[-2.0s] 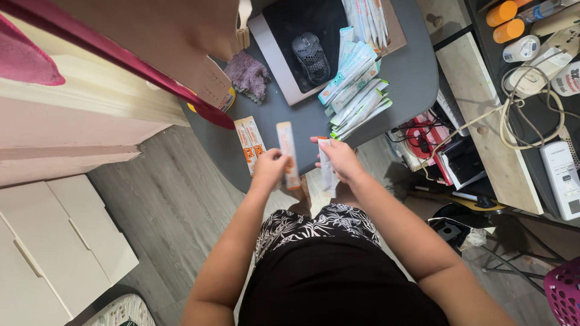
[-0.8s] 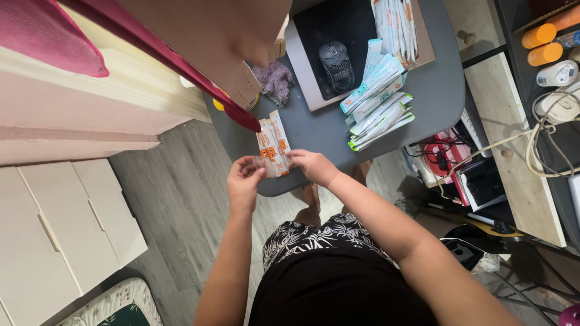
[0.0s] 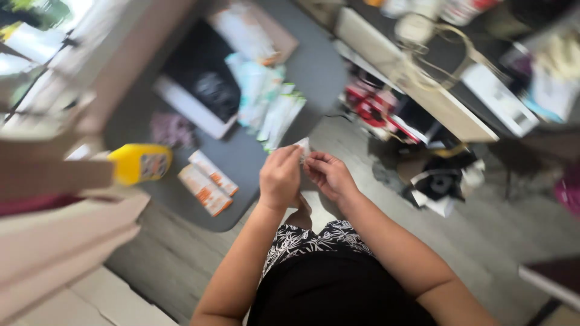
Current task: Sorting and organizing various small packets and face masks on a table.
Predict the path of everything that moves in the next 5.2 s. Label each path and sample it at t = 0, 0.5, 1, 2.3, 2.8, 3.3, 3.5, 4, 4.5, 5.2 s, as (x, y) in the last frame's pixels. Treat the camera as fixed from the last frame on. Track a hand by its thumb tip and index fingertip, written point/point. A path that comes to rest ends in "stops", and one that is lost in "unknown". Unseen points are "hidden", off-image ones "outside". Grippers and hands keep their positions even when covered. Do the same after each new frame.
clear plastic wrapper scrap: (303, 149) (422, 189) (481, 223) (439, 196) (438, 182) (436, 187) (436, 187) hidden hidden hidden
large bundle of teal stick packets: (256, 93) (256, 93) (256, 93) (256, 93) (256, 93) (256, 93) (256, 93) (256, 93) (261, 92) (263, 112)
bundle of green and white stick packets: (282, 116) (282, 116) (282, 116) (282, 116) (282, 116) (282, 116) (282, 116) (282, 116) (282, 125) (282, 137)
left hand: (294, 156)/(296, 147) (416, 183)/(416, 180) (488, 223)/(484, 222) (439, 196)/(438, 192) (433, 185)/(435, 184) (426, 187)/(427, 182) (394, 177)/(392, 173) (270, 137)/(266, 131) (261, 109)/(249, 94) (256, 121)/(244, 110)
right hand: (313, 159)/(311, 156) (430, 199)/(431, 190) (472, 226)/(479, 224) (451, 210)/(447, 205) (450, 211)/(447, 207) (427, 207)/(422, 202) (405, 197)/(399, 197) (327, 151)/(324, 154) (278, 123)/(293, 98) (278, 113)/(280, 91)

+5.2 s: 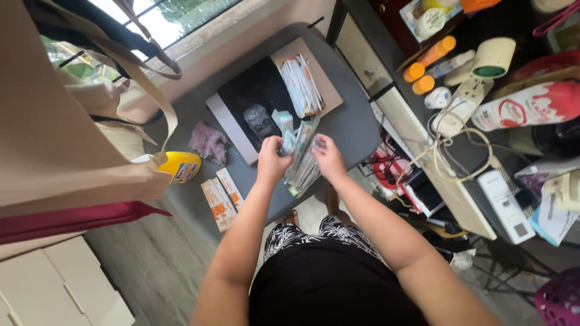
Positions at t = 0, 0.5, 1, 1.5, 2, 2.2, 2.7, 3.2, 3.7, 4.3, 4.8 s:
large bundle of teal stick packets: (296, 145) (297, 141) (289, 143) (272, 145) (295, 147) (293, 149) (286, 157) (301, 166) (294, 165) (289, 175) (295, 172)
small bunch of teal stick packets: hidden hidden hidden hidden (316, 135) (314, 138) (309, 146) (318, 141) (315, 143) (313, 157) (312, 147)
bundle of green and white stick packets: (303, 174) (303, 174) (306, 170) (314, 167) (324, 162) stops
left hand: (291, 154)/(283, 141) (299, 149)/(290, 127) (307, 146)/(289, 133) (286, 144)/(272, 148) (310, 140)/(300, 133) (303, 146)/(292, 141) (287, 153)/(278, 152) (297, 155)/(301, 150) (300, 147)/(294, 145) (288, 151)/(284, 155) (294, 157)/(295, 155)
right hand: (309, 151)/(317, 132) (308, 132)/(315, 129) (320, 178)/(302, 146) (325, 173)/(310, 155) (314, 161)/(311, 154) (311, 161)/(311, 160) (314, 167)/(318, 163) (318, 165)/(316, 158) (317, 168)/(320, 164) (319, 162)/(320, 158) (316, 167)/(319, 161)

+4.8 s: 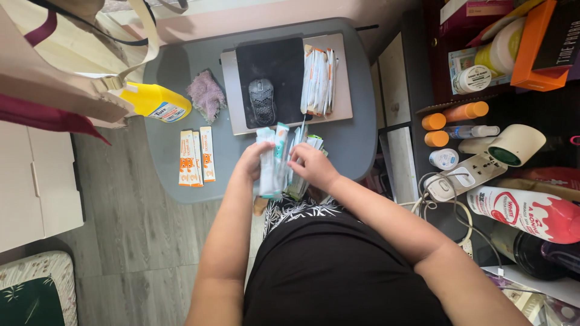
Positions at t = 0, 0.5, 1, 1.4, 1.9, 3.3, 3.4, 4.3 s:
large bundle of teal stick packets: (271, 161) (273, 151) (239, 148) (230, 142) (230, 158) (197, 179) (199, 180) (208, 148)
clear plastic band: hidden hidden (269, 156) (282, 129) (253, 153) stops
small bunch of teal stick packets: (298, 145) (299, 144) (289, 155) stops
left hand: (275, 146)/(279, 145) (283, 143)/(275, 132) (238, 127)/(229, 124) (234, 128)/(227, 119) (229, 143)/(223, 133) (191, 172)/(201, 169) (191, 173)/(202, 169) (207, 161)/(194, 140)
right hand: (288, 166)/(293, 161) (284, 165)/(287, 161) (294, 161)/(297, 162) (291, 144)/(290, 131) (267, 131)/(274, 101) (199, 188)/(212, 169) (201, 185)/(217, 168) (219, 159)/(226, 143)

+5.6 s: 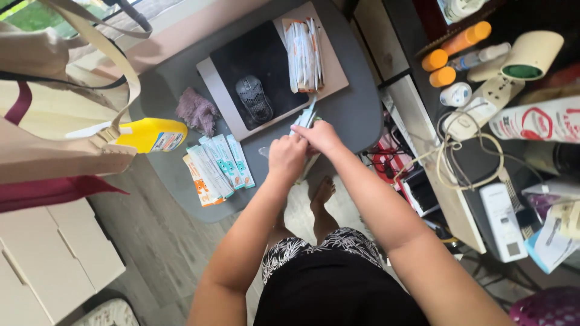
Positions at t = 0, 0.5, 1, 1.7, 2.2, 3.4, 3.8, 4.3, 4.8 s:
small bunch of teal stick packets: (305, 120) (302, 124) (302, 134) (297, 134) (295, 140) (294, 137) (303, 146) (301, 147) (308, 154)
bundle of green and white stick packets: (306, 149) (298, 143) (292, 151) (296, 148) (285, 147) (278, 140) (276, 142) (272, 142) (280, 143)
left hand: (301, 148)/(301, 145) (310, 160)/(309, 161) (312, 170)/(311, 169) (297, 159)/(299, 149) (287, 166)/(288, 160) (293, 146)/(287, 149) (298, 149)/(294, 155) (296, 152)/(289, 152) (303, 151)/(299, 150)
right hand: (297, 125)/(301, 131) (299, 125)/(307, 130) (303, 126)/(309, 132) (298, 125)/(298, 119) (290, 153)/(283, 140) (280, 136)/(285, 128) (283, 126)/(289, 120) (285, 119)/(291, 118) (298, 127)/(297, 125)

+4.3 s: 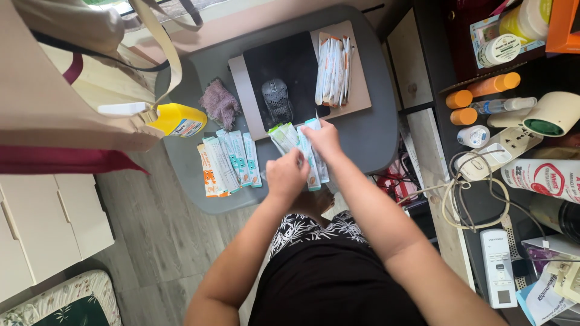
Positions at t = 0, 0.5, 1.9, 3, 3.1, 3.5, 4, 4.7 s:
small bunch of teal stick packets: (314, 156) (318, 164) (355, 142) (399, 154) (386, 157) (262, 154) (239, 143) (241, 151)
bundle of green and white stick packets: (288, 147) (296, 149) (311, 152) stops
left hand: (309, 161)/(302, 159) (316, 160)/(312, 158) (292, 159)/(293, 156) (336, 140)/(332, 120) (344, 151)/(343, 133) (249, 188)/(249, 176) (213, 182)/(219, 175) (325, 136)/(322, 118)
right hand: (304, 127)/(309, 126) (314, 136)/(313, 134) (364, 118)/(356, 119) (439, 138)/(425, 142) (422, 138)/(408, 141) (263, 164)/(271, 151) (231, 161)/(242, 142) (344, 141)/(345, 131)

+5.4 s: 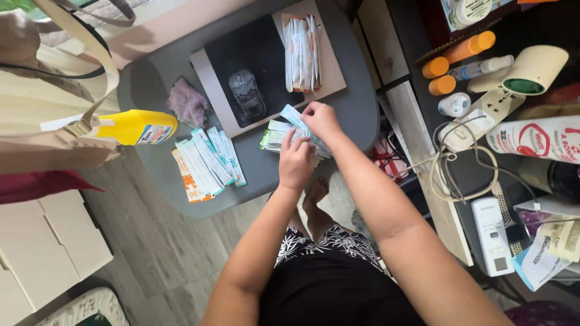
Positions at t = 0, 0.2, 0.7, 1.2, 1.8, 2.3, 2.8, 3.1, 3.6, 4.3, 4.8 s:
teal and white stick packet: (300, 123) (305, 113) (345, 128) (280, 146) (220, 156) (220, 156) (220, 156) (220, 156) hidden hidden hidden
teal and white stick packet: hidden (324, 155) (305, 137) (276, 144) (202, 158) (202, 158) (202, 158) (202, 158) hidden hidden hidden
teal and white stick packet: hidden hidden hidden (316, 129) (316, 129) (300, 124) (298, 120) (315, 114) (248, 141) (220, 153) (220, 153)
bundle of green and white stick packets: (285, 139) (296, 148) (296, 148) (296, 148) (296, 148) (254, 148) (273, 143) (276, 139) (279, 136) (271, 139) (274, 137)
left hand: (313, 148)/(311, 146) (320, 159)/(315, 158) (278, 127)/(265, 115) (275, 159)/(261, 142) (214, 161)/(199, 148) (293, 173)/(297, 161) (273, 147)/(277, 145) (272, 143)/(270, 137) (244, 158)/(245, 157) (273, 142)/(267, 135) (293, 143)/(290, 143)
right hand: (301, 115)/(305, 113) (306, 107)/(310, 106) (348, 113)/(343, 112) (288, 139)/(285, 138) (274, 162)/(273, 157) (303, 135)/(301, 123) (303, 128)/(304, 120) (303, 113)/(297, 115) (258, 140)/(250, 126) (294, 139)/(285, 115) (293, 144)/(290, 121)

